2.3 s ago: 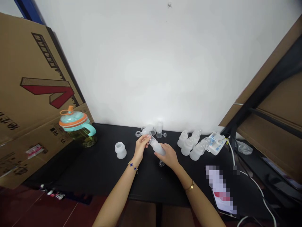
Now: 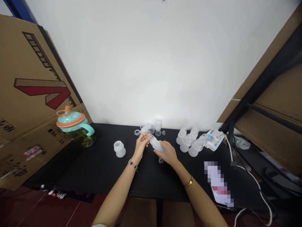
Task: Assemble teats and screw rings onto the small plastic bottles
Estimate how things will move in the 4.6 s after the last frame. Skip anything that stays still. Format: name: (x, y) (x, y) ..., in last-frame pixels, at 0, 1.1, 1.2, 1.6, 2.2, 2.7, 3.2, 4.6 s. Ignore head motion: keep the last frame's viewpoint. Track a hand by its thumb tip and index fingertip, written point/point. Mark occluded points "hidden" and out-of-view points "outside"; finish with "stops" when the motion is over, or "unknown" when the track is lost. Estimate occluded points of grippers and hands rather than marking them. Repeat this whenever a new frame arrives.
left hand: (152, 136)/(150, 136) (152, 136)/(150, 135) (152, 136)/(150, 136) (151, 136)/(150, 136) (151, 136)/(150, 136) (154, 139)/(151, 130) (152, 143)/(152, 130) (154, 142)/(153, 132)

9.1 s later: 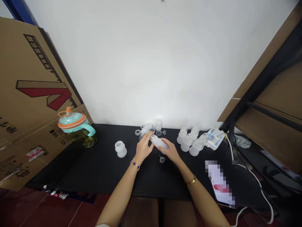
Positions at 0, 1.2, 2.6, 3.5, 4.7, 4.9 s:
small frosted bottle with teat top: (159, 143) (161, 143) (167, 140) (175, 140) hidden hidden
left hand: (151, 142)/(154, 132) (159, 144)/(158, 133) (161, 148)/(164, 138) (162, 149)/(165, 141) (151, 140)/(151, 136) (148, 139)/(148, 135)
right hand: (158, 147)/(159, 140) (158, 147)/(158, 139) (165, 142)/(168, 132) (174, 139)/(172, 131) (177, 141)/(171, 132) (176, 140)/(170, 133)

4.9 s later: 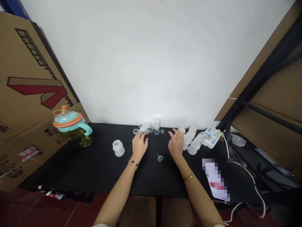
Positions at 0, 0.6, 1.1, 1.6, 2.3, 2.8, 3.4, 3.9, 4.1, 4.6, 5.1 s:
clear silicone teat: (160, 158) (160, 158) (159, 158) (160, 157) (160, 158) (160, 157) (160, 155) (160, 153) (161, 153) (161, 149) (162, 144)
frosted screw ring: hidden hidden hidden hidden hidden (148, 132) (150, 133) (152, 134) (152, 134) (153, 135) (154, 137)
left hand: (146, 138)/(146, 134) (143, 138)/(143, 137) (142, 137)/(142, 139) (147, 137)/(146, 136) (148, 137)/(150, 133) (148, 137)/(149, 131) (151, 137)/(152, 132) (152, 137)/(152, 135) (152, 137)/(152, 136) (153, 137)/(152, 136) (154, 138)/(154, 139)
right hand: (173, 139)/(168, 132) (158, 146)/(156, 144) (158, 164)/(154, 153) (160, 161)/(154, 153) (161, 158)/(155, 153) (161, 158)/(154, 153) (161, 155)/(155, 152) (161, 154)/(156, 151) (161, 153)/(156, 151) (161, 148)/(157, 147) (162, 143)/(160, 142)

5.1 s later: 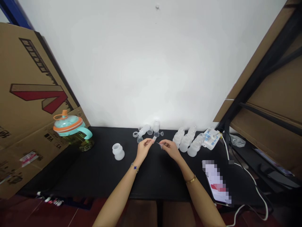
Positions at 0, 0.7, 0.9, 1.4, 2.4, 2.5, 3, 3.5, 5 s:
left hand: (154, 140)/(154, 142) (155, 141)/(157, 142) (156, 141)/(157, 142) (156, 142)/(156, 144) (153, 140)/(154, 142) (153, 140)/(154, 142) (155, 140)/(156, 141) (156, 142)/(158, 142) (158, 145)/(158, 145)

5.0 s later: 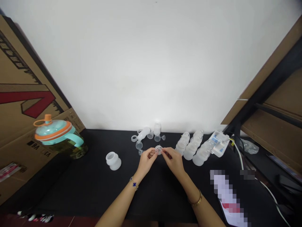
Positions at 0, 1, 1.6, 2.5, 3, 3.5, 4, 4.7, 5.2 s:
left hand: (160, 152)/(159, 152) (158, 153)/(159, 149) (157, 153)/(158, 146) (158, 153)/(159, 151) (159, 154)/(160, 152) (158, 153)/(159, 154) stops

